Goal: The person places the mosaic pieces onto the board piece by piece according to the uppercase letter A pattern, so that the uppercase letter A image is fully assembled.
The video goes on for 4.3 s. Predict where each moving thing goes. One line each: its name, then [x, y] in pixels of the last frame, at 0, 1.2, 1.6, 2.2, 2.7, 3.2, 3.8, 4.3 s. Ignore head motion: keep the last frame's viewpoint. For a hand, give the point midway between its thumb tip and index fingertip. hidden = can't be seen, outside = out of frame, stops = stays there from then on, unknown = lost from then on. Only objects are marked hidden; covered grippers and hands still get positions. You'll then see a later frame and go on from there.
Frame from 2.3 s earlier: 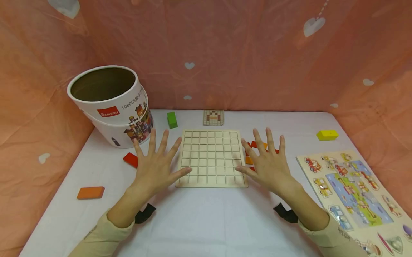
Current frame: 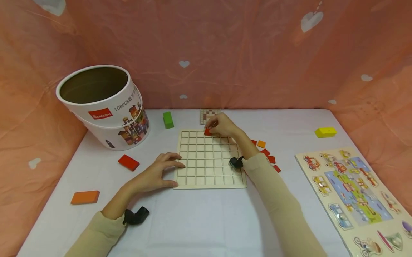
red square mosaic tile: [265, 152] [265, 152] [265, 152] [266, 153] [263, 148] [219, 137] [201, 140] [201, 140]
right hand: [205, 130] [238, 137] [260, 149] [259, 153] [256, 149] [216, 136] [197, 136] [200, 136]

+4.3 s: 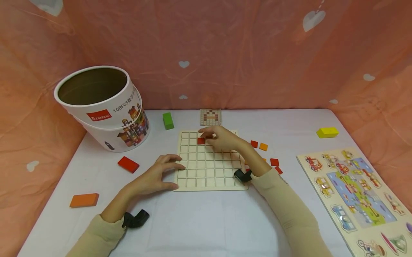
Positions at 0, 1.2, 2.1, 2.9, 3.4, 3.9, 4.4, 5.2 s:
red square mosaic tile: [254, 144] [254, 144] [244, 135] [218, 139] stops
right hand: [200, 137] [250, 141] [237, 138] [214, 140] [215, 139] [215, 140] [224, 139] [266, 159]

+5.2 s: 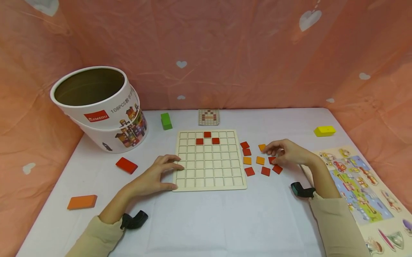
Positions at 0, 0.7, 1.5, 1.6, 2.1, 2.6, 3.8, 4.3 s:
red square mosaic tile: [272, 160] [273, 159] [230, 147] [217, 145] [192, 146] stops
right hand: [265, 158] [265, 159] [226, 147] [214, 144] [189, 145] [192, 145] [190, 161] [222, 147]

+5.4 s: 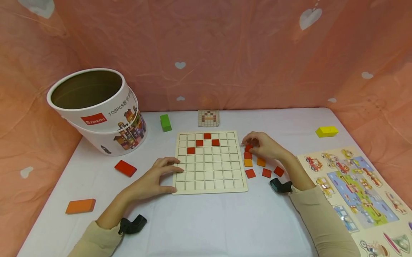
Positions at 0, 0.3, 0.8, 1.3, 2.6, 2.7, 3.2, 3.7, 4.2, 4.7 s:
red square mosaic tile: [248, 147] [229, 146] [195, 159] [192, 161] stops
red square mosaic tile: [279, 171] [279, 171] [279, 171] [279, 171] [279, 171] [279, 171] [278, 171] [278, 172] [226, 162] [193, 164]
right hand: [243, 148] [223, 146] [191, 157] [193, 166] [246, 160] [257, 164] [273, 171] [270, 172] [222, 163] [189, 162]

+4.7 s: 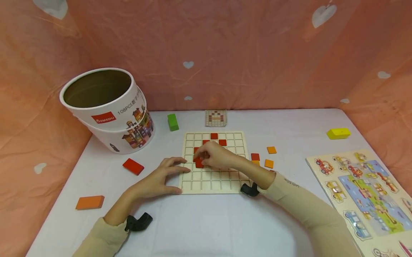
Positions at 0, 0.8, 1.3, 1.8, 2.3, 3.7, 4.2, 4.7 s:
red square mosaic tile: [255, 156] [255, 156] [255, 156] [255, 156] [255, 156] [255, 159] [248, 149] [232, 148]
right hand: [196, 162] [197, 182] [198, 182] [200, 181] [252, 147] [250, 158] [243, 150] [228, 147]

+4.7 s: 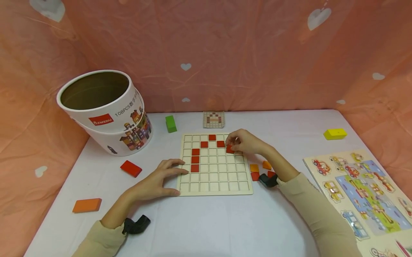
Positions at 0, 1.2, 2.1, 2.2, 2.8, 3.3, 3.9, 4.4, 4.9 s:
red square mosaic tile: [255, 176] [255, 176] [253, 171] [248, 166] [232, 157] stops
right hand: [226, 148] [250, 173] [248, 171] [244, 166] [229, 155] [230, 156] [266, 171] [266, 178] [259, 176]

